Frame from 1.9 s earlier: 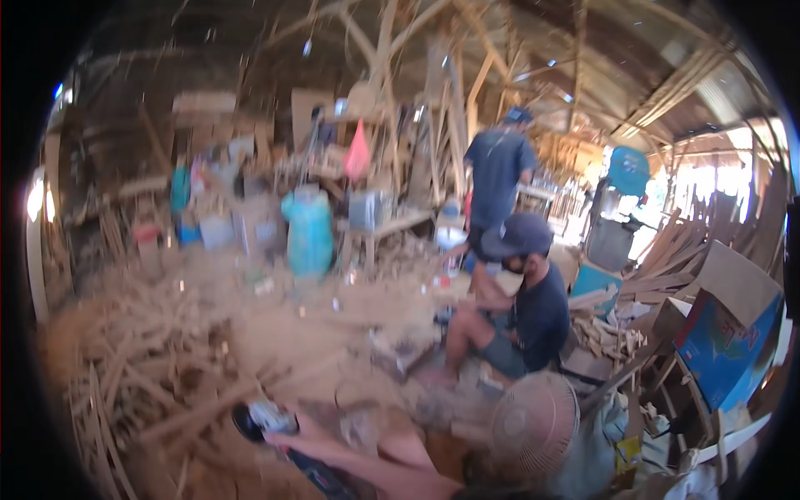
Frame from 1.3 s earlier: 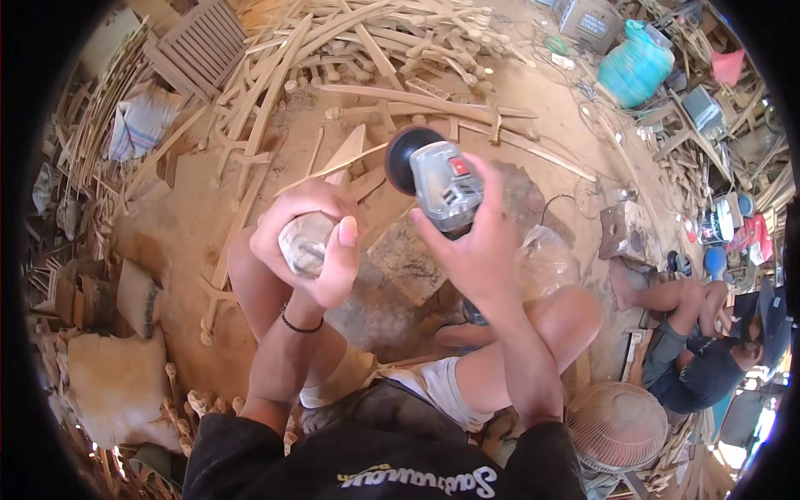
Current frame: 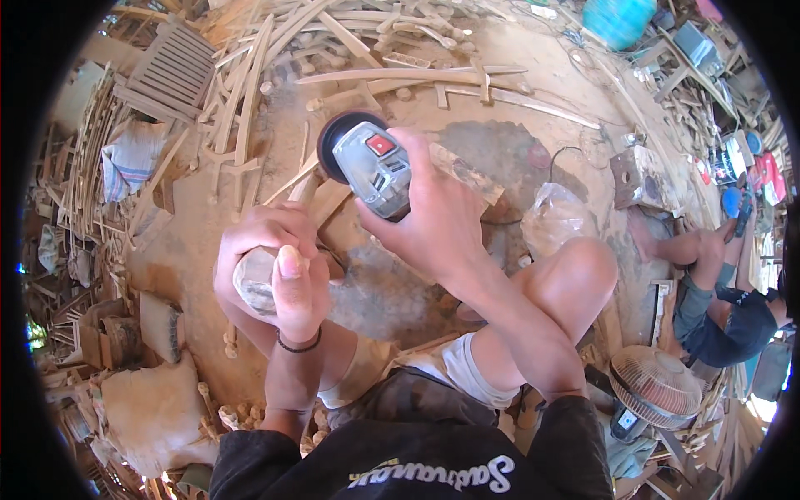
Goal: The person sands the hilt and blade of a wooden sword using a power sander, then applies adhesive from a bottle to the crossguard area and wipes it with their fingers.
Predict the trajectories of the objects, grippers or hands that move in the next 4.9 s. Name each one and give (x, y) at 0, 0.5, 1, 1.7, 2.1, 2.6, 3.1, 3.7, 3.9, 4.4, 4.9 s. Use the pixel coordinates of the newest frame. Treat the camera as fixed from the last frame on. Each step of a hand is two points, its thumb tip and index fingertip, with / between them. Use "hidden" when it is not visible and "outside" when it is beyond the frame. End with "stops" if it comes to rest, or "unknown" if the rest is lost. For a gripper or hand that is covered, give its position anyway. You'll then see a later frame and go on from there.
angle grinder with sanding disc: (372, 169) (381, 170) (381, 164) (379, 168) (376, 171) (379, 162) (395, 149) (365, 153) (355, 162) (384, 142) (429, 121)
wooden sword: (300, 196) (296, 193) (300, 193) (310, 195) (304, 193) (282, 189) (281, 189) (303, 184) (299, 188) (293, 183) (270, 186)
left hand: (287, 262)/(284, 236) (282, 262)/(279, 236) (302, 268)/(290, 238) (297, 274)/(284, 245) (288, 262)/(280, 232) (247, 265)/(241, 238) (243, 264)/(240, 235) (254, 261)/(252, 227) (253, 258)/(251, 227) (241, 254)/(237, 223) (193, 247)/(202, 218)
right hand: (369, 207)/(397, 140) (373, 206)/(402, 138) (373, 203)/(402, 135) (370, 207)/(401, 140) (371, 208)/(400, 140) (371, 199)/(401, 133) (381, 182)/(419, 123) (357, 189)/(391, 130) (346, 199)/(381, 134) (367, 174)/(408, 114) (403, 146)/(453, 102)

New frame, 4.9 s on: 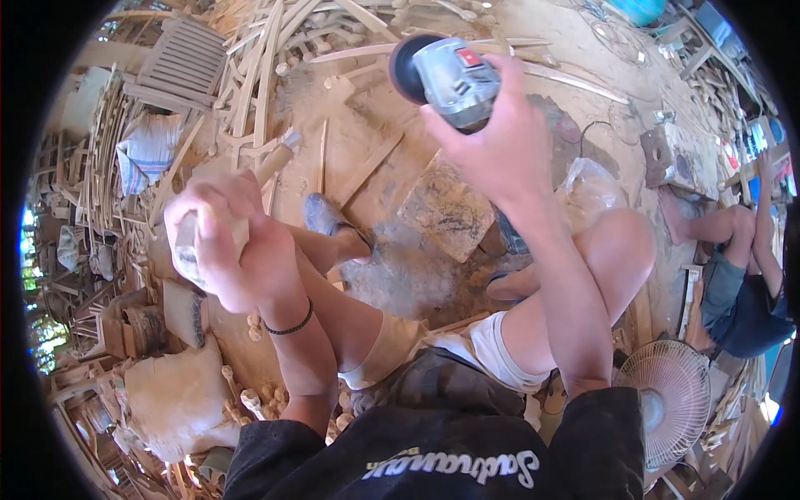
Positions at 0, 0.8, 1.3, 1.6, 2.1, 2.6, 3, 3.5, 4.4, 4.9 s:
angle grinder with sanding disc: (455, 84) (373, 135) (363, 139) (364, 136) (358, 142) (370, 132) (382, 118) (411, 104) (369, 127) (369, 122)
wooden sword: (280, 155) (306, 166) (323, 160) (321, 157) (316, 161) (307, 161) (312, 160) (321, 161) (326, 166) (310, 166)
left hand: (196, 226)/(206, 195) (297, 232)/(256, 225) (321, 237)/(288, 221) (320, 234)/(278, 219) (314, 237)/(273, 221) (304, 239)/(261, 223) (305, 239)/(264, 220) (302, 237)/(264, 219) (310, 246)/(274, 226) (285, 246)/(247, 225)
right hand: (428, 111)/(480, 65) (369, 174)/(403, 105) (367, 178)/(397, 114) (364, 176)/(397, 108) (367, 184)/(396, 114) (362, 176)/(395, 107) (375, 162)/(411, 97) (397, 145)/(434, 82) (366, 174)/(400, 113) (366, 166)/(398, 102)

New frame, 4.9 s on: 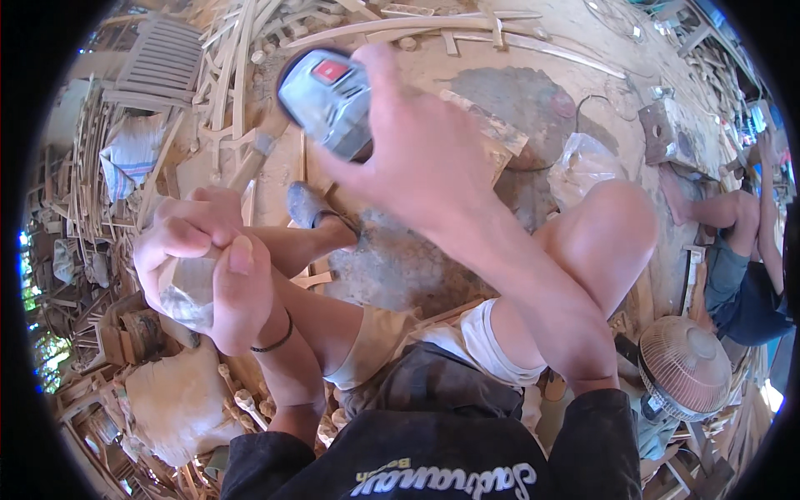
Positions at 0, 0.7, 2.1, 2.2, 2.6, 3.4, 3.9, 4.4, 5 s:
angle grinder with sanding disc: (329, 101) (357, 82) (298, 140) (295, 135) (329, 133) (319, 136) (306, 142) (304, 134) (295, 136)
wooden sword: (252, 161) (251, 172) (214, 160) (219, 157) (234, 158) (227, 161) (233, 153) (224, 133) (215, 145)
left hand: (234, 256)/(187, 239) (258, 248)/(210, 225) (212, 261)/(203, 192) (226, 264)/(215, 193) (167, 269)/(152, 192) (148, 297)/(134, 215) (181, 343)/(163, 205) (213, 319)/(180, 197) (214, 310)/(171, 216)
right hand: (328, 152)/(361, 75) (348, 126)/(392, 54) (318, 185)/(324, 94) (318, 180)/(324, 94) (338, 182)/(356, 84) (324, 186)/(344, 89) (323, 192)/(331, 96) (334, 173)/(330, 93) (313, 185)/(321, 92)

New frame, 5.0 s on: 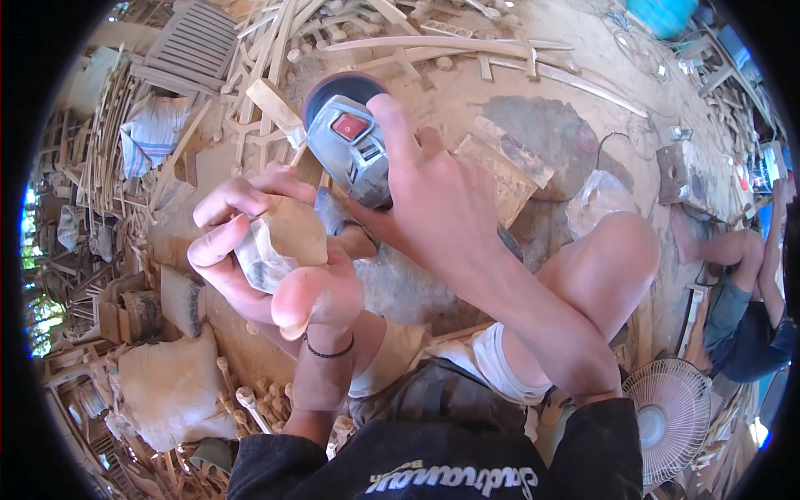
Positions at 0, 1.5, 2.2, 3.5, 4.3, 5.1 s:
angle grinder with sanding disc: (352, 147) (646, 209) (645, 248) (539, 245) (551, 228) (584, 234)
wooden sword: (295, 147) (438, 201) (422, 220) (611, 125) (617, 121) (473, 204)
left hand: (287, 320)/(227, 212) (414, 242)/(402, 243) (413, 152)/(412, 161) (616, 220)/(628, 99) (623, 200)/(615, 112) (568, 103)/(551, 68)
right hand: (362, 198)/(385, 110) (622, 196)/(661, 185) (663, 203)/(654, 207) (535, 281)/(556, 205) (544, 260)/(557, 188) (572, 270)/(603, 213)

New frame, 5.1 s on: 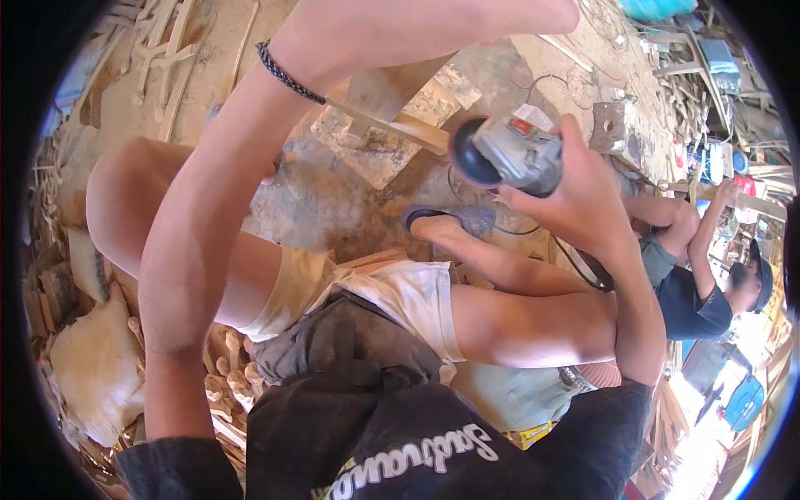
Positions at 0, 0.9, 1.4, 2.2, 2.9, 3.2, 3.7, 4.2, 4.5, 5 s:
angle grinder with sanding disc: (519, 155) (508, 158) (467, 171) (476, 159) (527, 161) (535, 160) (483, 160) (452, 174) (453, 166) (473, 145)
wooden sword: (394, 87) (398, 85) (612, 30) (604, 16) (415, 127) (410, 120) (373, 135) (587, 27) (579, 23) (555, 13)
left hand: outside (627, 41)/outside (637, 106)/outside (639, 94)/outside (611, 35)/outside (604, 1)/outside outside/(577, 13) (706, 128)/(631, 51) (685, 111)/(629, 58) (705, 74)/(631, 40)
right hand: (503, 192)/(543, 137) (504, 197)/(537, 141) (473, 208)/(496, 130) (478, 189)/(510, 121) (527, 197)/(563, 149) (530, 196)/(567, 150) (485, 201)/(515, 143) (454, 200)/(480, 132) (457, 192)/(484, 125) (473, 168)/(512, 101)

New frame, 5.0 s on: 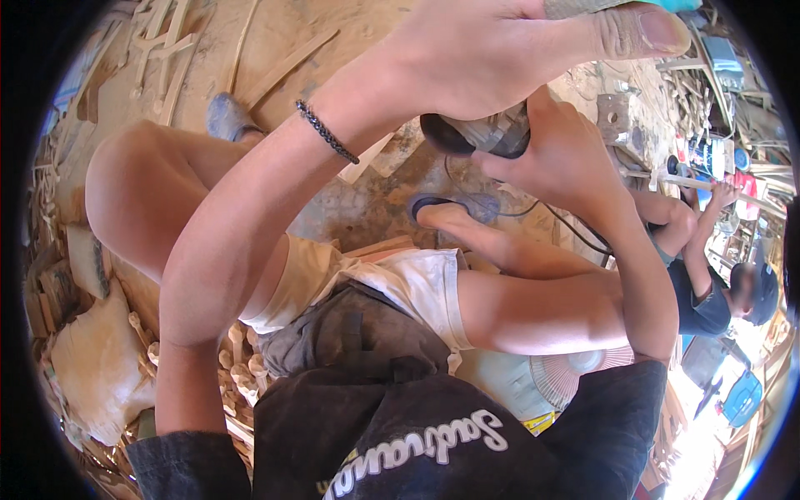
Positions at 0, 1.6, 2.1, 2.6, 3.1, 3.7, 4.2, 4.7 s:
angle grinder with sanding disc: (485, 132) (479, 161) (494, 140) (469, 135) (483, 125) (495, 111) (508, 98) (516, 126)
wooden sword: (588, 7) (424, 33) (406, 157) (393, 145) (403, 144) (409, 126) (410, 121) (404, 142)
left hand: (730, 82)/(654, 39) (676, 52)/(647, 31) (652, 22)/(633, 26) outside/(612, 3) (634, 6)/(608, 10) outside/(604, 8) outside/(610, 12) outside
right hand: (485, 156)/(524, 90) (474, 187)/(503, 129) (490, 153)/(529, 104) (469, 168)/(498, 112) (487, 151)/(522, 95) (496, 136)/(526, 68) (496, 120)/(538, 65) (501, 150)/(542, 98)

